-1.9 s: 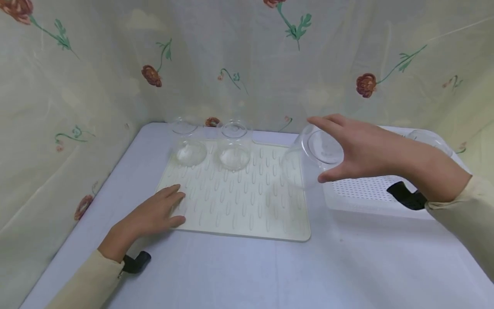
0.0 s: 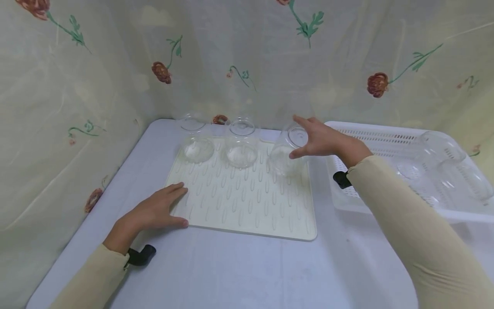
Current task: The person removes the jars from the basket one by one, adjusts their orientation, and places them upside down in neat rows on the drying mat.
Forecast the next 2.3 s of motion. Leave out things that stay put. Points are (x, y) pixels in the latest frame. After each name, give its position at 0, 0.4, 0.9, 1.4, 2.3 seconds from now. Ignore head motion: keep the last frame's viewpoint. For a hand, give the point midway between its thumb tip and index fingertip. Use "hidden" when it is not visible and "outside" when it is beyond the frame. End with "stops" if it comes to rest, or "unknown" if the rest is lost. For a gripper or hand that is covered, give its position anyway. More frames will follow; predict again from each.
right hand: (294, 138) (292, 136) (289, 135) (286, 133) (291, 126)

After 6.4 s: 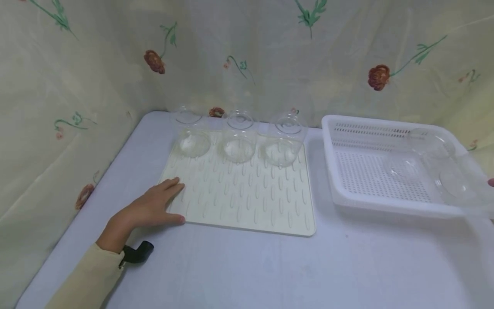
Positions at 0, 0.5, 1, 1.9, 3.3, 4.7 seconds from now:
clear plastic jar: hidden hidden hidden (303, 180) (272, 190) (268, 193)

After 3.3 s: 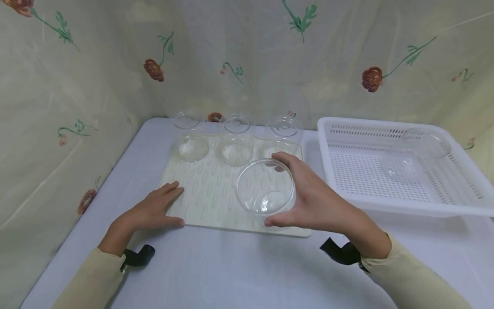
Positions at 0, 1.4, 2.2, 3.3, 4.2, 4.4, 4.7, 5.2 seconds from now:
clear plastic jar: (267, 191) (263, 193) (263, 198) (251, 197) (249, 199) (249, 199) (246, 204) (246, 207)
right hand: (271, 186) (266, 191) (265, 195) (253, 195) (244, 199) (244, 199) (248, 204) (252, 210)

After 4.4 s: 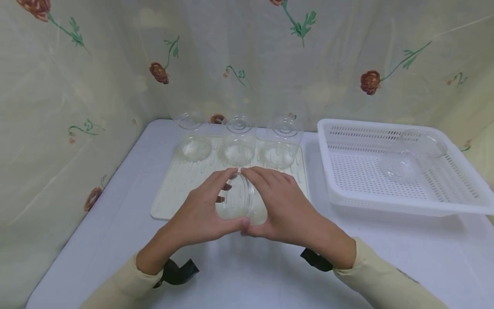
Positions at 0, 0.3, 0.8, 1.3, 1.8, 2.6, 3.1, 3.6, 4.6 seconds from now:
clear plastic jar: (251, 197) (248, 202) (248, 204) (248, 203) (247, 203) (242, 201) (239, 201) (246, 194) (232, 171)
left hand: (251, 192) (248, 196) (244, 200) (240, 198) (233, 195) (227, 185) (226, 185) (198, 189) (185, 204)
right hand: (247, 197) (250, 202) (254, 207) (256, 206) (259, 204) (265, 201) (262, 201) (262, 190) (238, 164)

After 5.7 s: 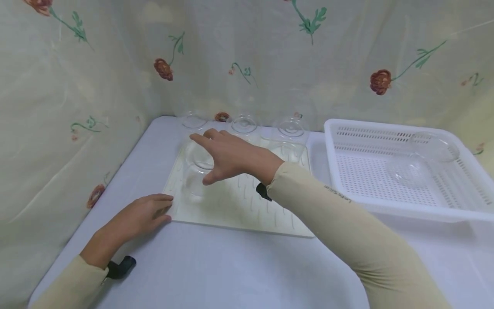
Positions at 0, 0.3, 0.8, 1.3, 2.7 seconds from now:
clear plastic jar: (200, 168) (194, 171) (191, 173) stops
right hand: (206, 158) (201, 160) (196, 163) (193, 164) (190, 163)

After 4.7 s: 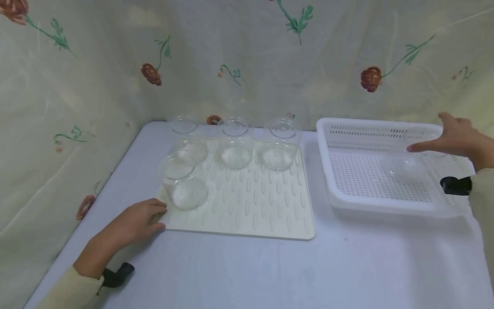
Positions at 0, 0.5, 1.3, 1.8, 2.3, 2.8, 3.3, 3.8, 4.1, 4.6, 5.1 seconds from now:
clear plastic jar: (412, 154) (412, 153) (417, 149) (434, 138) (457, 134) (440, 122) (404, 128) (357, 146) (337, 155) (286, 179) (273, 194)
right hand: (416, 132) (414, 144) (422, 140) (443, 130) (459, 118) (444, 105) (400, 115) (359, 134) (339, 146) (292, 174) (277, 190)

